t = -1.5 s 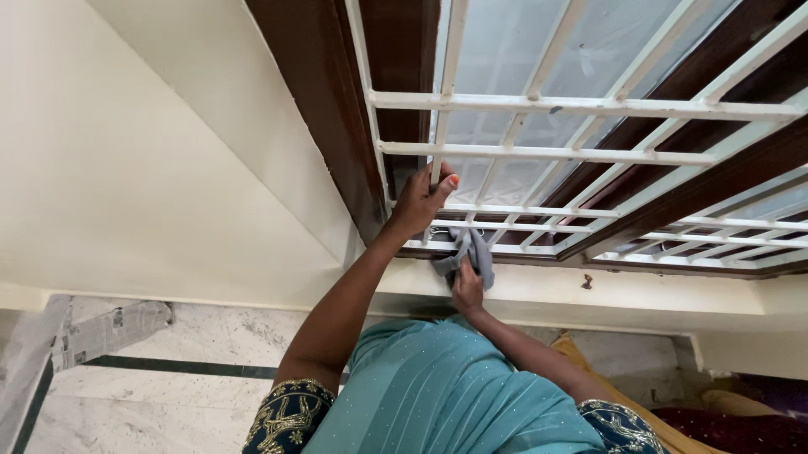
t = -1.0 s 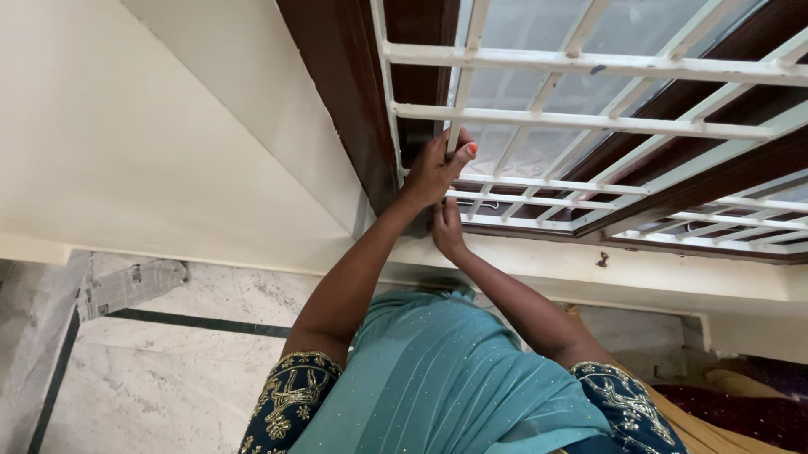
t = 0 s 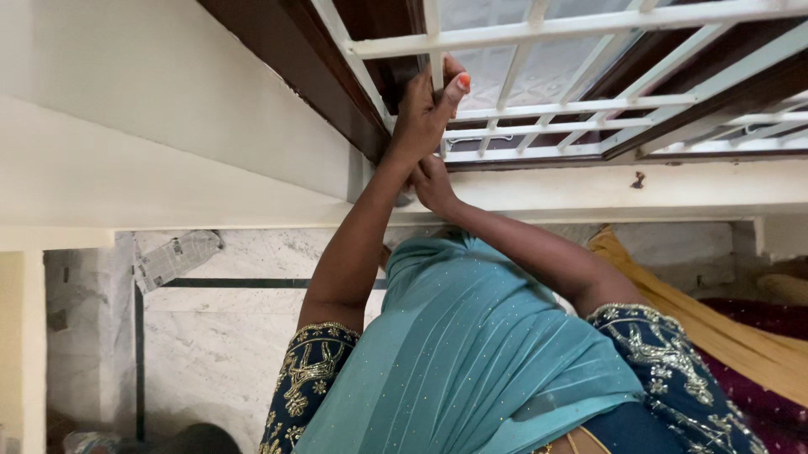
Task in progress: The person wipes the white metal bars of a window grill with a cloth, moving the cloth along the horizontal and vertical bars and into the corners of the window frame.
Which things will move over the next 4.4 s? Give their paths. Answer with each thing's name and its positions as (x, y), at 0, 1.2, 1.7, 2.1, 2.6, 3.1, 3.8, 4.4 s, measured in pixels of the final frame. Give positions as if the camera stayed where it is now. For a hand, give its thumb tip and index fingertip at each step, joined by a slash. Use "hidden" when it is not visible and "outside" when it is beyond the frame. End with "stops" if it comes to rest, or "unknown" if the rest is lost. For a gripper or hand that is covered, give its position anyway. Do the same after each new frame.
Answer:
grey cloth: (405, 194) (476, 160) (448, 165) (451, 163) (472, 158) (489, 166) (477, 150) (531, 133)
left hand: (467, 75)/(463, 82) (471, 74)/(466, 81) (471, 77)/(468, 86) (468, 75)/(466, 82) (467, 72)/(464, 75) (468, 69)/(463, 75) (465, 69)/(459, 74) (468, 63)/(463, 45)
right hand: (411, 163)/(408, 165) (445, 148)/(451, 146) (407, 179)/(404, 170) (441, 185)/(427, 163) (475, 181)/(464, 154) (486, 180)/(477, 160) (487, 168)/(490, 144) (543, 138)/(532, 135)

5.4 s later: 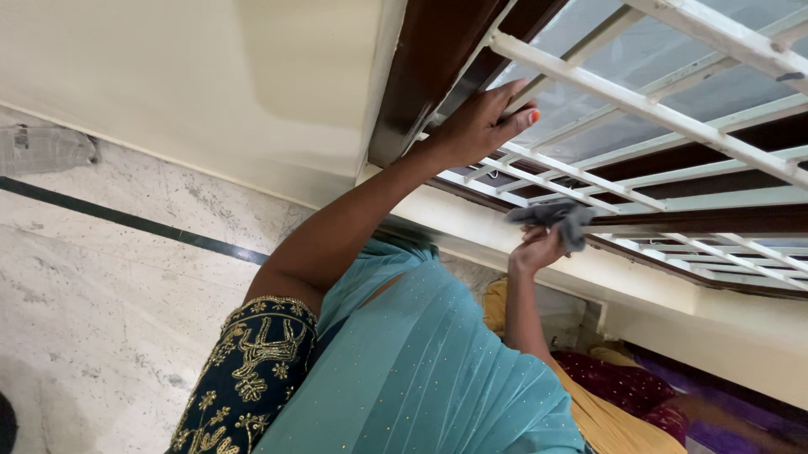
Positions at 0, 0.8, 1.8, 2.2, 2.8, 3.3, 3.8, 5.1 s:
grey cloth: (555, 217) (490, 213) (401, 158) (423, 189) (433, 194) (433, 194) (433, 194) (424, 179)
left hand: (535, 116)/(531, 83) (537, 112)/(536, 80) (533, 114)/(530, 99) (530, 118)/(528, 98) (522, 125)/(517, 111) (523, 124)/(516, 113) (520, 122)/(514, 112) (561, 425)/(592, 414)
right hand: (563, 222)/(561, 215) (488, 222)/(493, 203) (408, 177)/(404, 175) (419, 208)/(416, 195) (440, 165)/(438, 162) (411, 190)/(408, 182) (419, 215)/(418, 196) (421, 203)/(422, 180)

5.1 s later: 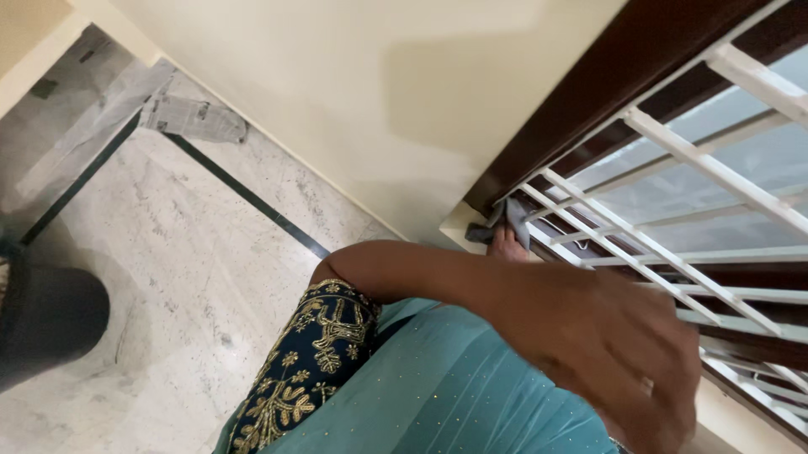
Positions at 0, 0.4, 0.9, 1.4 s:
grey cloth: (505, 222) (515, 229) (530, 240) hidden
left hand: (604, 422)/(638, 429) (666, 241)/(695, 199) (598, 218)/(621, 222) (598, 206)/(597, 181)

